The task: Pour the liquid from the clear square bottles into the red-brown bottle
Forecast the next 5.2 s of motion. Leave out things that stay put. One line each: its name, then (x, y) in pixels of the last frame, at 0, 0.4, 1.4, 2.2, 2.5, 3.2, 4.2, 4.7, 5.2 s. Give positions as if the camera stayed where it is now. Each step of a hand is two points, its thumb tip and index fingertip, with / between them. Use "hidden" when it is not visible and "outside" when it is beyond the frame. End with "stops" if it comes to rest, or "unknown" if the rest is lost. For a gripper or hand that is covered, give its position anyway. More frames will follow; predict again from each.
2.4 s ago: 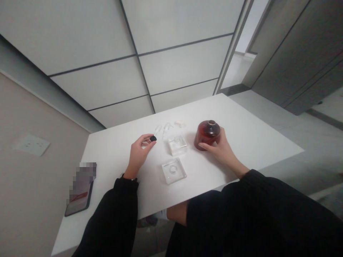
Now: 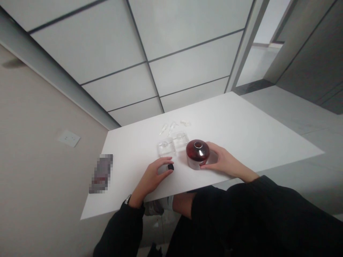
red-brown bottle: (197, 154) (190, 157) (181, 160) (184, 160) (183, 158) (185, 157) (211, 124) stops
small black bottle cap: (170, 166) (169, 160) (178, 154) (184, 154) (183, 152) (186, 152) (188, 117) stops
small clear plastic stopper: (163, 129) (163, 129) (163, 129) (163, 129) (163, 129) (163, 129) (161, 126) (151, 123) (158, 121)
left hand: (172, 170)/(173, 164) (172, 164)/(173, 158) (179, 157)/(180, 154) (180, 155)/(186, 153) (184, 154)/(182, 145) (181, 156)/(183, 148) (164, 124)/(165, 123) (151, 118)/(148, 114) (161, 116)/(163, 115)
right hand: (198, 167)/(195, 146) (192, 170)/(189, 148) (177, 175)/(179, 148) (179, 173)/(181, 147) (180, 172)/(181, 147) (182, 172)/(183, 146) (205, 130)/(212, 117) (215, 124)/(217, 116) (219, 122)/(216, 116)

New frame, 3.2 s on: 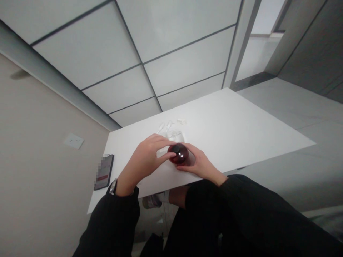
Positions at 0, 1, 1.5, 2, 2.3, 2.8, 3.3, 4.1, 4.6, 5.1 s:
red-brown bottle: (179, 154) (204, 121) (202, 122) (202, 121) (202, 121) (198, 125) (193, 130) (186, 128) (188, 125) (188, 125)
small black bottle cap: (176, 148) (181, 116) stops
clear square bottle: (160, 140) (160, 140) (160, 140) (160, 140) (160, 140) (160, 140) (160, 142) (153, 143) stops
clear square bottle: (177, 136) (177, 136) (177, 136) (177, 136) (177, 136) (177, 136) (176, 139) (169, 139) (167, 137) (167, 137)
small clear plastic stopper: (162, 126) (158, 126) (144, 124) (154, 121) (164, 127) (164, 127) (164, 127) hidden hidden hidden
left hand: (173, 153)/(175, 145) (161, 123)/(162, 123) (145, 119)/(143, 116) (157, 116)/(159, 116) (168, 123)/(167, 123) (146, 135)/(148, 132) (162, 150)/(158, 136) (156, 148)/(149, 131) (137, 135)/(143, 140) (141, 136)/(136, 145)
right hand: (177, 168)/(177, 144) (198, 128)/(205, 115) (207, 121)/(210, 114) (210, 119)/(209, 114) (208, 120)/(208, 114) (194, 134)/(197, 121) (187, 145)/(194, 126) (180, 141)/(187, 127) (194, 125)/(195, 118) (200, 126)/(203, 122)

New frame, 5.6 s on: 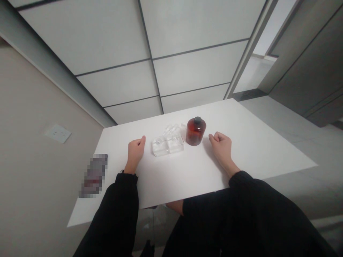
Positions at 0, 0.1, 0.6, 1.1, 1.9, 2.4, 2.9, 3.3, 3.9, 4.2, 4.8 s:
red-brown bottle: (195, 131) (195, 131) (194, 132) (193, 170) (182, 166) (183, 161) (182, 157) (181, 151) (182, 153) (179, 157) (175, 159)
small black bottle cap: (198, 120) (198, 120) (198, 120) (183, 150) (171, 155) (145, 158) (149, 156) stops
clear square bottle: (160, 146) (160, 146) (160, 146) (160, 146) (160, 146) (160, 146) (160, 146) (159, 147) (157, 145) (153, 144) (154, 142)
left hand: (144, 137)/(137, 146) (145, 137)/(137, 146) (141, 136)/(137, 146) (190, 153)/(194, 145) (173, 157)/(173, 150) (149, 161)/(148, 156) (151, 159)/(149, 150) (162, 156)/(154, 137) (159, 155)/(149, 141) (155, 153)/(144, 137) (151, 151)/(145, 134)

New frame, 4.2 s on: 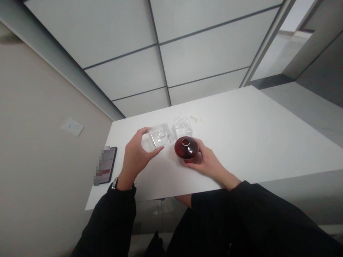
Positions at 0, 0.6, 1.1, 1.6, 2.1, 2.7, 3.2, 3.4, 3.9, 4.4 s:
clear square bottle: (160, 136) (161, 134) (163, 135) (165, 135) (166, 135) stops
left hand: (162, 146)/(151, 130) (158, 144)/(152, 126) (159, 143)/(156, 128) (162, 142)/(159, 128) (162, 141)/(161, 128) stops
right hand: (182, 165)/(186, 140) (180, 169)/(180, 142) stops

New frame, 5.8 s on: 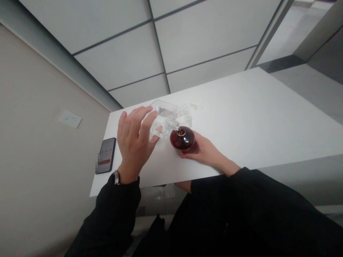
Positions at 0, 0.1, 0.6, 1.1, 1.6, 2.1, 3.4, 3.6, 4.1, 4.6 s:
left hand: (158, 127)/(158, 113) (158, 127)/(158, 113) (158, 127)/(159, 114) (159, 127)/(160, 114) (158, 128)/(162, 114) (158, 128)/(162, 114) (157, 128)/(164, 115) (158, 128)/(164, 115) (157, 128)/(166, 115) (154, 129)/(168, 115)

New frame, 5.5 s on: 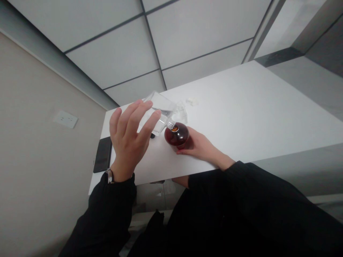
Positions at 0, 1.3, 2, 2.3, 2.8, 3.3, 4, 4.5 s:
clear square bottle: (159, 113) (159, 115) (156, 119) (158, 122) stops
left hand: (147, 126)/(162, 112) (153, 126)/(158, 113) (159, 127)/(150, 115) (158, 130)/(150, 116) (105, 148)/(99, 143) (112, 148)/(89, 142) (90, 174)/(97, 164) (91, 177)/(100, 167)
right hand: (175, 153)/(173, 128) (175, 153)/(174, 128) (175, 153)/(174, 129) (175, 153)/(175, 130) (176, 152)/(176, 130) (176, 153)/(177, 132) stops

